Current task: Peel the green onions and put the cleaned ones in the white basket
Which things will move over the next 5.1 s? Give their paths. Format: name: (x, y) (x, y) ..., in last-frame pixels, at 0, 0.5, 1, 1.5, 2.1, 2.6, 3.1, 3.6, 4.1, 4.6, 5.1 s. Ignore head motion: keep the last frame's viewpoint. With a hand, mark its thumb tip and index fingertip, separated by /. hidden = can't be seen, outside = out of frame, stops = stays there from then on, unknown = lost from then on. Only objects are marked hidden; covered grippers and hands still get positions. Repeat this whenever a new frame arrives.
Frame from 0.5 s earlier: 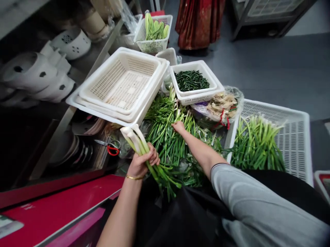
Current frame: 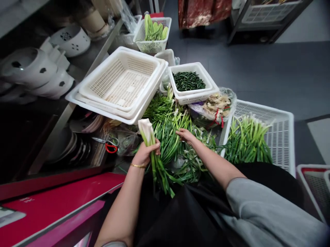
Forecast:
bunch of peeled green onions: (151, 145) (179, 153) (176, 163) (163, 160) (170, 162) (164, 163) (172, 159) (168, 159) (178, 162) (155, 157) (148, 141)
thick green onion: hidden (205, 135) (199, 147) (190, 140) (187, 143) (185, 146) (191, 149) (189, 151) (190, 153) hidden hidden
left hand: (161, 144)/(160, 143) (193, 160)/(187, 153) (190, 174)/(186, 164) (175, 172)/(173, 164) (183, 171)/(180, 161) (177, 174)/(174, 166) (184, 168)/(181, 161) (180, 168)/(176, 163) (189, 174)/(185, 166) (165, 165)/(166, 157) (158, 142)/(158, 141)
right hand: (174, 131)/(178, 133) (188, 166)/(186, 161) (191, 171)/(196, 170) (251, 128)/(250, 131) (182, 167)/(188, 166) (263, 115)/(253, 122) (188, 157)/(190, 156) (265, 149)/(255, 148) (197, 127)/(196, 129) (188, 126)/(188, 127) (173, 121)/(173, 120)

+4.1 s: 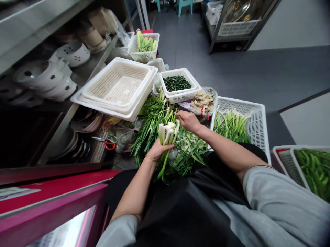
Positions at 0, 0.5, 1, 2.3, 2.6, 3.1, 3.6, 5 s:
bunch of peeled green onions: (167, 141) (147, 138) (142, 128) (150, 136) (155, 134) (155, 135) (159, 138) (160, 141)
left hand: (174, 148)/(173, 144) (156, 141)/(157, 137) (151, 128)/(150, 129) (161, 139)/(158, 138) (166, 139)/(163, 138) (165, 140)/(163, 138) (168, 144)/(167, 140) (168, 147)/(167, 145)
right hand: (179, 112)/(179, 115) (176, 118)/(176, 119) (165, 117)/(165, 117) (245, 108)/(231, 117) (178, 137)/(176, 130) (172, 129)/(173, 132) (168, 140)/(170, 142) (174, 133)/(181, 134)

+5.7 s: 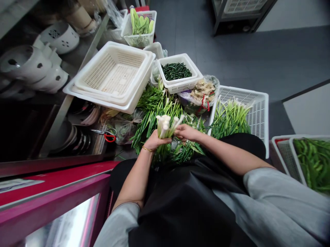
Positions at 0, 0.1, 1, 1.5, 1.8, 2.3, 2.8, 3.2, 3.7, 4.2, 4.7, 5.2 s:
bunch of peeled green onions: (163, 133) (155, 129) (139, 123) (159, 124) (154, 126) (169, 137) (161, 128) (147, 133) (152, 129) (155, 133) (160, 131) (157, 132)
thin green onion: (174, 128) (163, 122) hidden hidden hidden hidden hidden hidden hidden hidden hidden hidden
long green onion: hidden hidden hidden (176, 106) (178, 109) (212, 133) (176, 118) (163, 116) (165, 113) (162, 118) (168, 117) (166, 118)
left hand: (171, 141)/(171, 132) (166, 134)/(165, 124) (148, 124)/(147, 123) (169, 127)/(165, 123) (168, 129)/(164, 125) (179, 146)/(177, 140) (174, 132)/(170, 129) (160, 136)/(156, 132) (163, 131)/(161, 128) (165, 138)/(166, 130) (170, 137)/(170, 129) (168, 136)/(167, 129)
right hand: (173, 135)/(179, 137) (172, 135)/(178, 137) (156, 115)/(158, 117) (166, 135)/(163, 134) (171, 129)/(172, 126) (199, 142)/(194, 143) (179, 126)/(179, 129) (301, 45)/(265, 63) (160, 121)/(161, 123) (161, 129)/(167, 130) (167, 133)/(170, 130) (174, 119)/(182, 124)

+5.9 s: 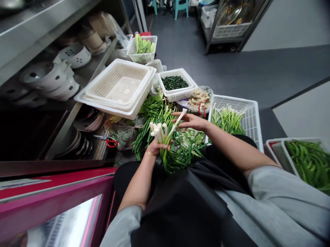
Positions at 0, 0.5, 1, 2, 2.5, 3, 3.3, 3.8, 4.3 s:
bunch of peeled green onions: (161, 139) (156, 135) (161, 138) (245, 109) hidden hidden hidden hidden hidden
long green onion: (174, 127) (165, 122) hidden hidden hidden hidden hidden hidden hidden
green onion with white bulb: hidden hidden hidden hidden hidden (168, 114) (172, 125) (147, 124) (165, 121)
left hand: (167, 147)/(171, 141) (166, 138)/(166, 134) (168, 143)/(168, 137) (165, 126)/(163, 125) (164, 124)/(164, 124) (165, 127)/(164, 122) (172, 135)/(172, 134) (147, 130)/(149, 130) (162, 127)/(163, 132)
right hand: (179, 128)/(178, 125) (172, 114)/(176, 120) (156, 111)/(150, 106) (237, 113)/(241, 113) (173, 117)/(175, 118) (171, 122)/(171, 124) (174, 136)/(179, 138) (211, 129)/(209, 130) (163, 120)/(167, 122)

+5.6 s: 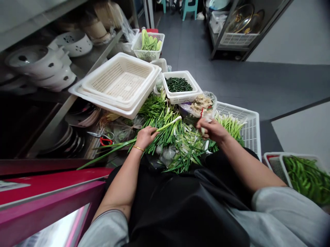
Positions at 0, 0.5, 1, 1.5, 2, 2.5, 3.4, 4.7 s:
green onion with white bulb: (160, 129) (117, 119) (138, 118) (152, 119) (167, 129) (154, 129) (142, 122) (155, 127)
green onion stalk: hidden hidden hidden (180, 116) (182, 128) (168, 125) (144, 119) (163, 126)
left hand: (159, 132)/(158, 132) (118, 114)/(130, 118) (146, 117)/(148, 121) (159, 122)/(160, 123) (173, 138)/(171, 138) (163, 134)/(163, 138) (154, 124)/(156, 126) (167, 131)/(168, 129)
right hand: (194, 124)/(193, 130) (179, 121)/(180, 122) unknown

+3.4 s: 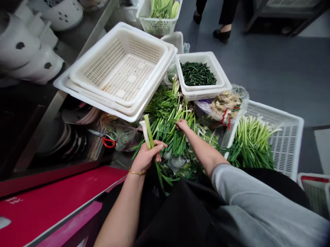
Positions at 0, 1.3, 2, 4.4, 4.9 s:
green onion with white bulb: (148, 142) (166, 153) (165, 154) (167, 160) (191, 164)
green onion stalk: (151, 137) (178, 152) (180, 152) (174, 155) (202, 167)
left hand: (165, 146)/(167, 147) (184, 164)/(183, 155) (181, 168)/(178, 160) (178, 167)/(177, 168) (196, 176)/(194, 171)
right hand: (174, 123)/(177, 124) (175, 173)/(177, 170) (259, 149)/(252, 154) unknown

